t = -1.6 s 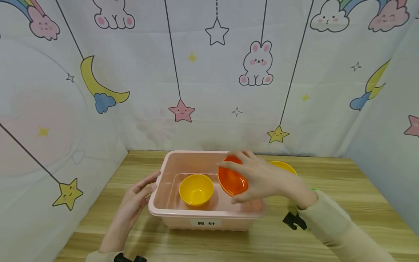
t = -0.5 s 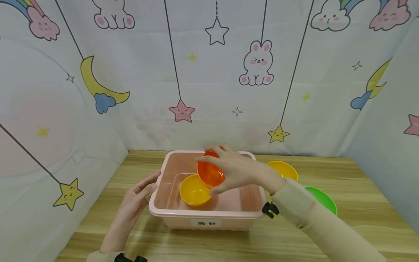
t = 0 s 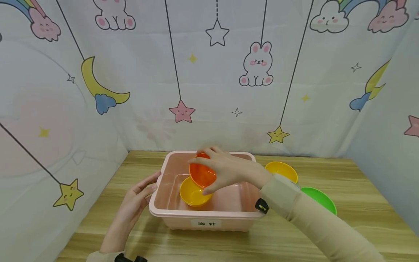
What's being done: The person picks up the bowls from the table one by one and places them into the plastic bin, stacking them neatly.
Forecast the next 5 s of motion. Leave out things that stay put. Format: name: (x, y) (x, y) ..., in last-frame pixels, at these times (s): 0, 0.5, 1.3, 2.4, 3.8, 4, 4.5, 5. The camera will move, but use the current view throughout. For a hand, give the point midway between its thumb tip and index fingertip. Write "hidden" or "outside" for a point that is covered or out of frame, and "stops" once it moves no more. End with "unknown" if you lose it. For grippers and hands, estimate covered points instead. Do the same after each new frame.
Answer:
orange plastic bowl: (205, 170) (197, 172) (193, 177) (192, 187) (195, 190) stops
right hand: (192, 177) (185, 179) (182, 184) (179, 194) (182, 194) (183, 193) (187, 189) (190, 186)

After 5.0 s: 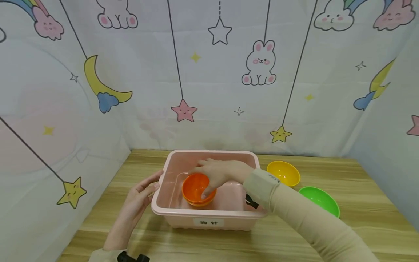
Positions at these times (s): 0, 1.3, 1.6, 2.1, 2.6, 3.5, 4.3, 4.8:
right hand: (192, 185) (201, 179) (204, 178) (211, 175) (221, 171) (238, 169) (256, 173) (263, 175)

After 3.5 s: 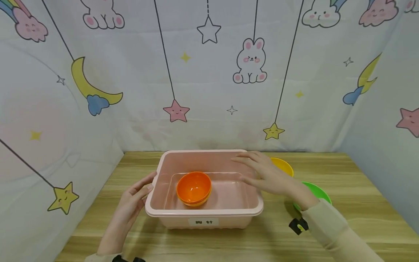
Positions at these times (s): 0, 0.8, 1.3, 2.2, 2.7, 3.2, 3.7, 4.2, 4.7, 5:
right hand: (231, 168) (248, 171) (256, 173) (270, 179) (275, 181) (277, 185) (281, 188) (284, 191) (286, 193) (286, 193)

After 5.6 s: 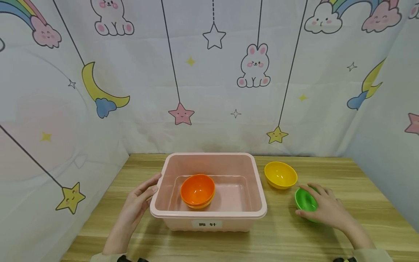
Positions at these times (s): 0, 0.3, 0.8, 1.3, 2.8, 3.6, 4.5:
green plastic bowl: (316, 205) (316, 205) (315, 205) (314, 204) (311, 196) (304, 183) (281, 170)
right hand: (292, 197) (294, 198) (300, 199) (299, 199) (296, 192) (290, 181) (269, 169)

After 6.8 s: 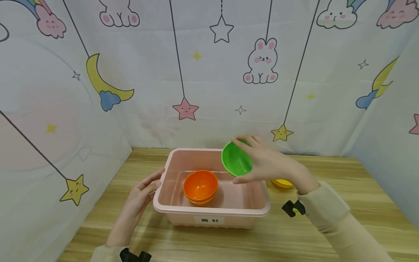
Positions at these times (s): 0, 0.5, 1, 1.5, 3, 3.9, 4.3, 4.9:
green plastic bowl: (239, 159) (230, 158) (222, 160) (214, 161) (202, 166) (200, 176) (200, 179) (198, 182)
right hand: (228, 159) (220, 159) (212, 161) (204, 162) (193, 168) (191, 177) (190, 179) (187, 184)

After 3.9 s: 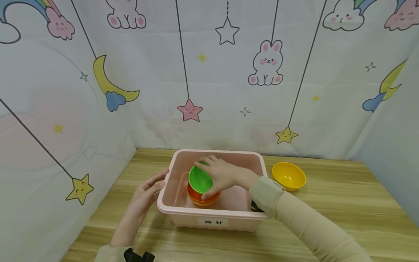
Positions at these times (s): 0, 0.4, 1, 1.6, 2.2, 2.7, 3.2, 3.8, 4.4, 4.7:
green plastic bowl: (204, 178) (204, 180) (202, 183) stops
right hand: (195, 178) (194, 180) (191, 185) (190, 187) (190, 186) (191, 184) (190, 176) (192, 170) (203, 165) (209, 163)

